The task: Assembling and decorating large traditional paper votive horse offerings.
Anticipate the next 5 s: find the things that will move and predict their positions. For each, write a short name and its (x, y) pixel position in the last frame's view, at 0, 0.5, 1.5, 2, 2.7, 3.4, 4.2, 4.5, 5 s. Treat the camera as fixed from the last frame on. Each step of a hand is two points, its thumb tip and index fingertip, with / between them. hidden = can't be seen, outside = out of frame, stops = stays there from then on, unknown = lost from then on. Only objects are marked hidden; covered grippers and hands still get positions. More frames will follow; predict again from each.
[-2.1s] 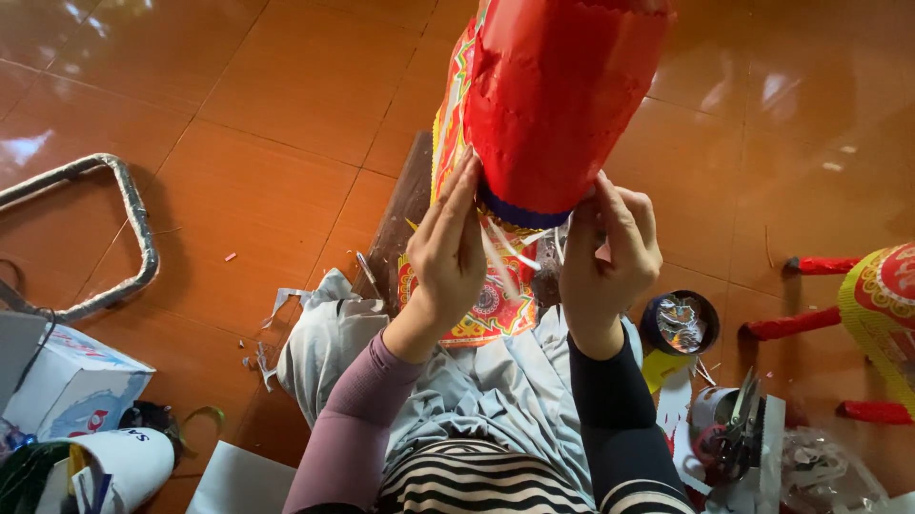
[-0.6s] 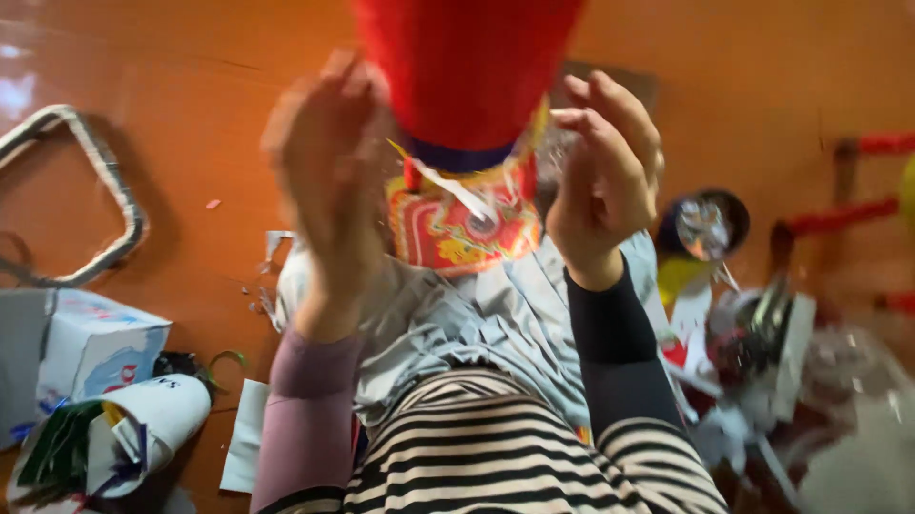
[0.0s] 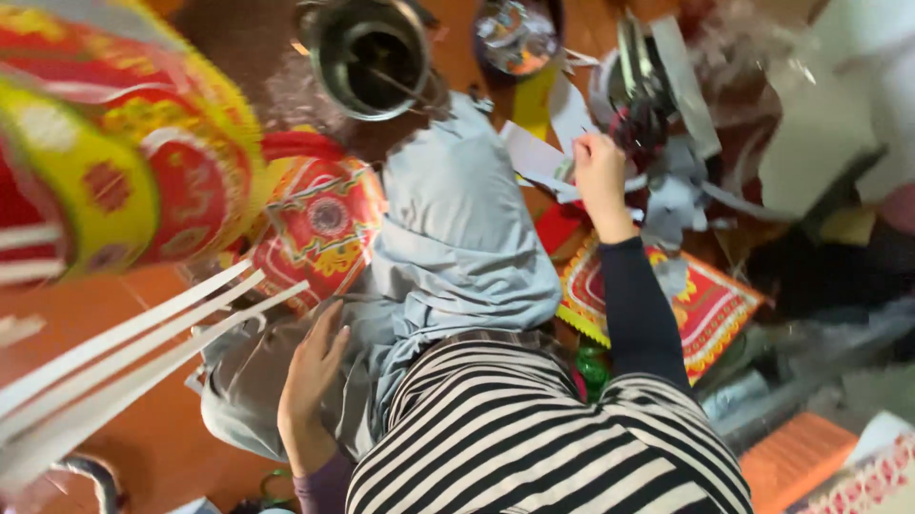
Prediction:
red-handled scissors: (639, 93) (625, 101) (543, 207) (551, 232) stops
small round white paper cutout: hidden hidden hidden hidden hidden hidden (425, 211) (409, 207) (374, 241)
left hand: (345, 331)/(336, 301) (348, 302)/(335, 275) (353, 304)/(342, 278) (346, 307)/(334, 281) (347, 309)/(333, 285) (347, 312)/(334, 285) (419, 212)/(418, 203) (396, 213)/(401, 205) (327, 259)/(331, 252)
right hand: (577, 142)/(579, 142) (628, 111)/(641, 97) (552, 204)/(559, 198) (625, 96)/(632, 92) (646, 92)/(647, 89) (629, 92)/(633, 95) (434, 204)/(436, 209) (442, 188)/(445, 192) (607, 60)/(605, 52)

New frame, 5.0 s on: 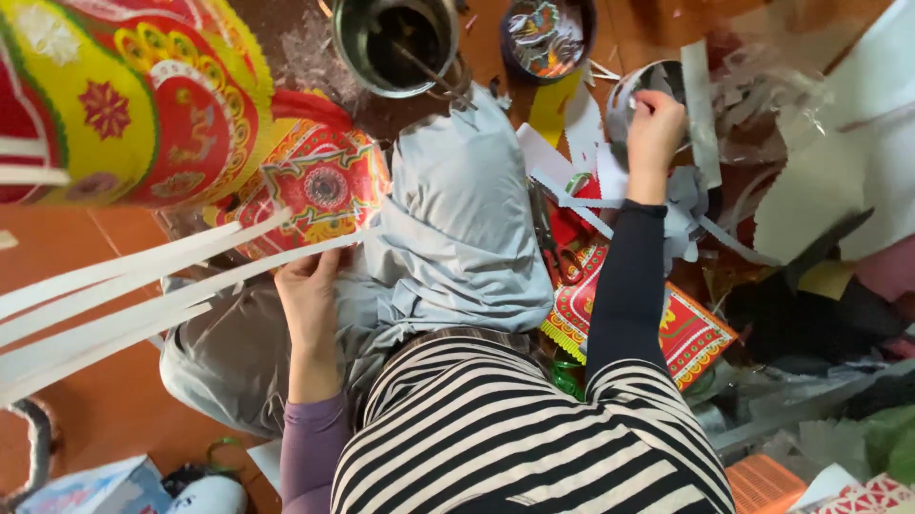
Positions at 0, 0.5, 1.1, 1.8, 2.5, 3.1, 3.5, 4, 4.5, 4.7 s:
small round white paper cutout: (387, 235) (347, 261) (348, 259) (325, 224) (303, 238) outside outside outside hidden hidden
small round white paper cutout: hidden hidden hidden (319, 229) (307, 235) outside outside (13, 134) hidden hidden
left hand: (336, 244)/(341, 237) (339, 268)/(336, 253) (342, 268)/(343, 255) (322, 232)/(325, 219) (311, 245)/(314, 229) outside outside outside outside outside
right hand: (640, 101)/(639, 93) (380, 52)/(388, 51) (386, 63)/(383, 64) (325, 239)/(308, 235) (324, 245)/(292, 242) outside (30, 170)/outside (60, 137)/outside (50, 149)/(20, 127) (117, 175)/(81, 106)

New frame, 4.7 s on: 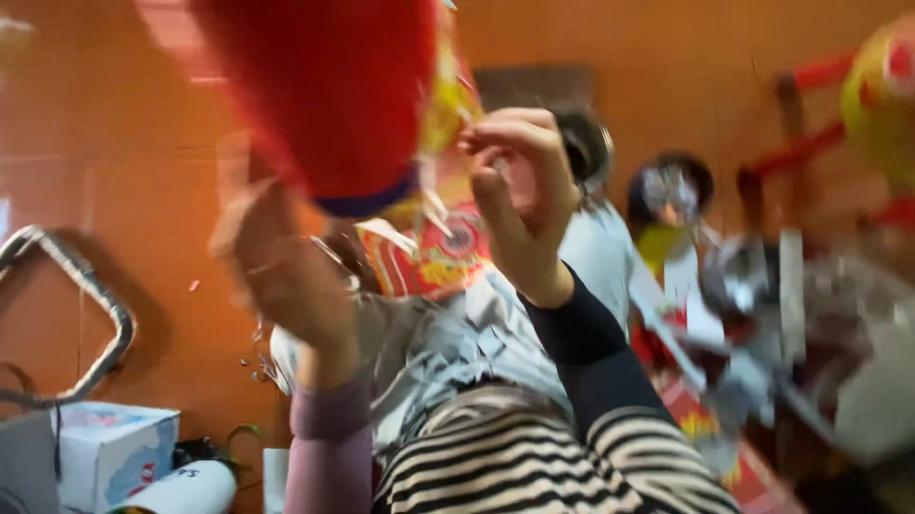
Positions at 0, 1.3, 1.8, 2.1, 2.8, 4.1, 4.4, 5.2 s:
white feathered paper cutout: hidden hidden (685, 244) (535, 254) (476, 262) (362, 221) (399, 268) (318, 271)
left hand: (266, 259)/(255, 196) (429, 297)/(428, 281) (473, 299)/(476, 274) (525, 272)/(518, 249) (484, 269)/(473, 253) (409, 254)/(248, 192) (394, 276)/(386, 254) (314, 282)/(313, 268)
right hand: (484, 161)/(494, 126) (757, 283)/(767, 279) (688, 261)/(690, 259) (544, 260)/(545, 263) (489, 272)/(488, 270) (398, 166)/(405, 154) (514, 140)/(504, 102) (604, 212)/(596, 204)

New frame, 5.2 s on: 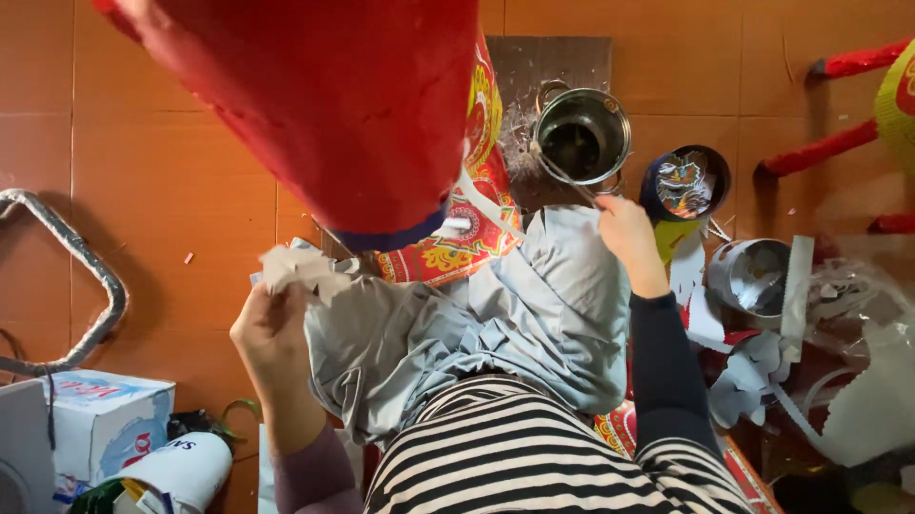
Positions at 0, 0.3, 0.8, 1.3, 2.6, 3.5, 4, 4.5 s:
wooden glue brush: (575, 186) (630, 104) hidden hidden outside outside (582, 139) hidden
white feathered paper cutout: (305, 270) (366, 298) (417, 300) (417, 301) (409, 292) (412, 294) (417, 251) (431, 257)
left hand: (300, 282)/(299, 267) (357, 312)/(368, 293) (402, 316)/(418, 308) (404, 317)/(419, 304) (394, 309)/(415, 299) (399, 311)/(415, 302) (397, 281)/(410, 251) (440, 304)/(422, 243)
right hand: (608, 209)/(600, 199) (652, 187)/(650, 160) unknown

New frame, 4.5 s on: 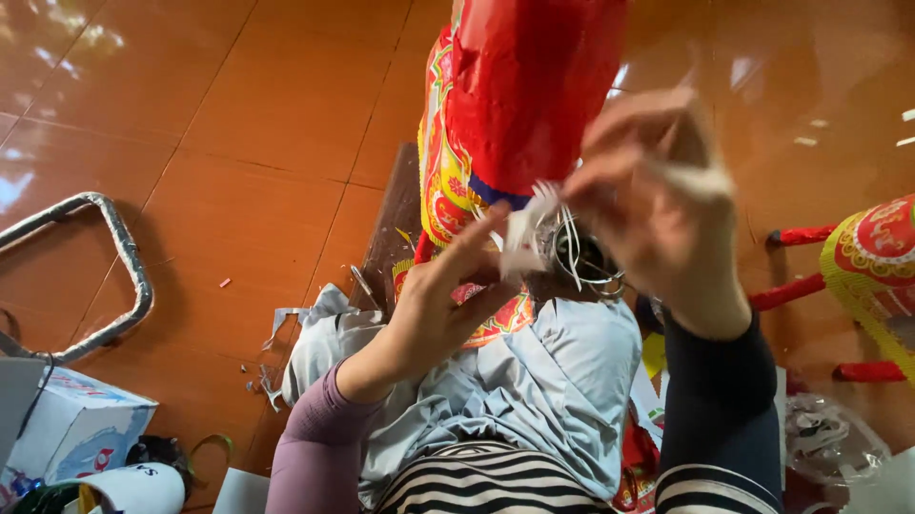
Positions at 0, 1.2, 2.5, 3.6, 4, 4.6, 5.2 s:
white feathered paper cutout: (526, 236) (556, 101) stops
left hand: (510, 289)/(511, 237) (534, 175)/(443, 49) (490, 222)/(500, 165) (412, 358)/(421, 335) (452, 346)/(459, 324) stops
right hand: (550, 206)/(566, 196) (628, 112)/(691, 38) (511, 200)/(509, 86) (760, 458)/(736, 458) (716, 457)/(705, 460) (682, 443)/(683, 444) (694, 433)/(695, 433)

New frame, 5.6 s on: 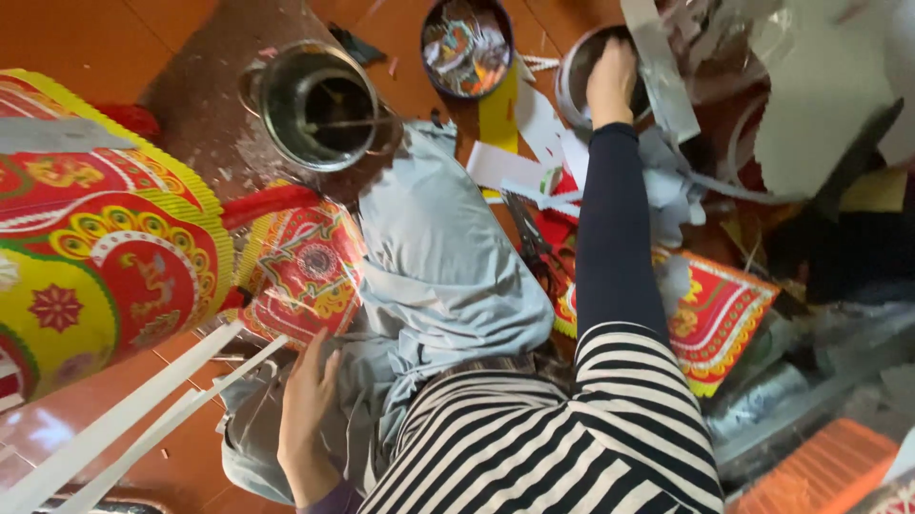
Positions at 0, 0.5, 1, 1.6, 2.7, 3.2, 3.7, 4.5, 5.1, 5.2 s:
black and white paper eye: hidden hidden (405, 245) (306, 314) outside outside outside outside outside outside
black and white paper eye: hidden hidden (410, 243) (309, 309) (168, 152) outside outside outside outside outside
wide pale gray paper strip: (659, 69) (680, 82) (587, 182) stops
left hand: (335, 354)/(322, 328) (337, 348)/(322, 322) (385, 267)/(370, 239) (296, 316)/(290, 309) outside outside outside outside outside outside
right hand: (608, 53)/(609, 41) (605, 48)/(611, 47) (425, 238)/(409, 231) (320, 278)/(299, 286) (159, 144)/(172, 145) outside outside outside outside outside

